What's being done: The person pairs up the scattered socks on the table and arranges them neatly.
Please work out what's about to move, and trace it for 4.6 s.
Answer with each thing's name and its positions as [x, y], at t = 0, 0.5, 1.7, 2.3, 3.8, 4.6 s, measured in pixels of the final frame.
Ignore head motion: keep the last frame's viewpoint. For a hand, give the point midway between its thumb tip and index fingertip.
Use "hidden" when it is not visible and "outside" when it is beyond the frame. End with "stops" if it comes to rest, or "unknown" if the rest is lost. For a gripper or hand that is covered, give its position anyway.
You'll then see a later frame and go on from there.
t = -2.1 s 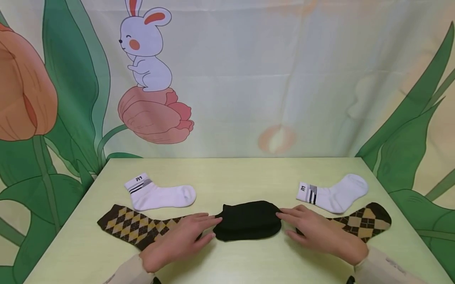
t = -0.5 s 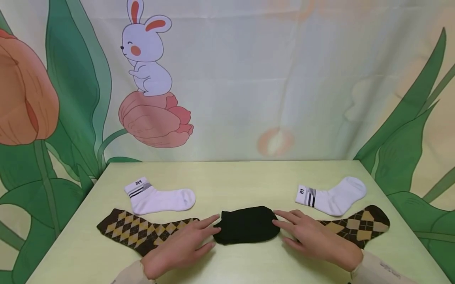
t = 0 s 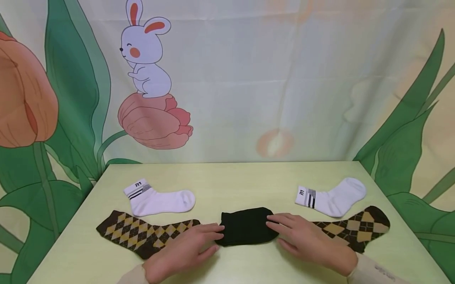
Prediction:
pair of black ankle socks: [246, 226] [246, 227] [247, 226] [248, 220] [249, 196] [248, 184]
left hand: [217, 230] [217, 234] [218, 239] [219, 233] [220, 210] [222, 198]
right hand: [263, 223] [262, 225] [261, 232] [261, 224] [258, 199] [256, 187]

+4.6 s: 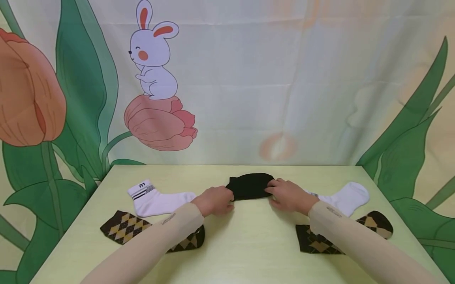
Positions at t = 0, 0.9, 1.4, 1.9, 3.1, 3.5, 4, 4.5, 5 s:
pair of black ankle socks: [250, 186] [250, 177] [249, 174] stops
left hand: [224, 200] [225, 191] [225, 188] [225, 187] [226, 186] [226, 187] [226, 184] [222, 178] [213, 173]
right hand: [259, 190] [257, 181] [255, 179] [255, 178] [255, 177] [255, 177] [252, 176] [247, 177] [239, 177]

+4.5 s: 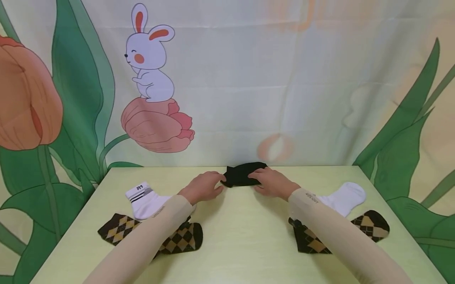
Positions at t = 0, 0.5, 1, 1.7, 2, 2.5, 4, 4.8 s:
left hand: [220, 179] [211, 174] [198, 175] [176, 175] [168, 176] [153, 179] [146, 190] [146, 190]
right hand: [244, 178] [237, 178] [228, 180] [214, 183] [208, 184] [199, 186] [185, 194] [185, 197]

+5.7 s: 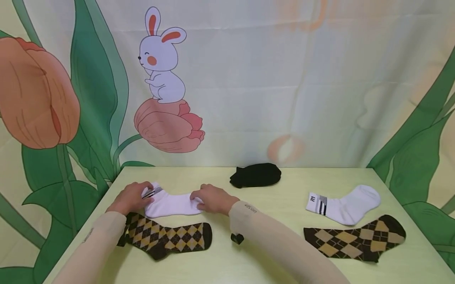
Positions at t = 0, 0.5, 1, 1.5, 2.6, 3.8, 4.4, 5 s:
white sock with black stripes: [171, 204] [170, 204] [170, 203] [170, 203] [173, 200] [186, 204] [195, 207] [207, 212]
left hand: [156, 189] [156, 190] [154, 191] [150, 187] [153, 182] [161, 184] [167, 187] [175, 192]
right hand: [194, 197] [193, 197] [195, 197] [196, 195] [199, 194] [214, 196] [223, 198] [234, 203]

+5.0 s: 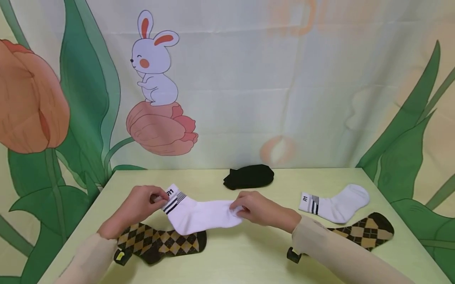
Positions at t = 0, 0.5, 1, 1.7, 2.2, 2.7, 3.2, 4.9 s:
white sock with black stripes: [201, 214] [212, 219] [222, 226] [236, 234] [243, 239] [247, 243] [251, 244] [251, 245]
right hand: [228, 205] [238, 209] [246, 212] [257, 217] [264, 220] [269, 222] stops

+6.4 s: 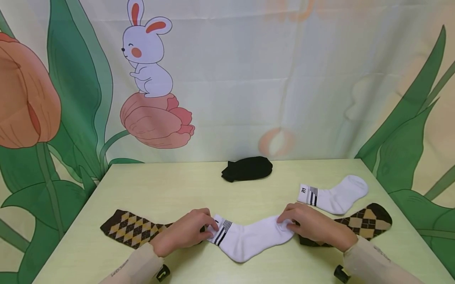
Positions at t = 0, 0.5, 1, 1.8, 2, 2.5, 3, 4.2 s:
left hand: [212, 222] [212, 222] [213, 218] [227, 211] [233, 207] [247, 198] [260, 192] [279, 184]
right hand: [272, 216] [271, 216] [271, 214] [282, 199] [285, 196] [292, 187] [300, 182] [316, 175]

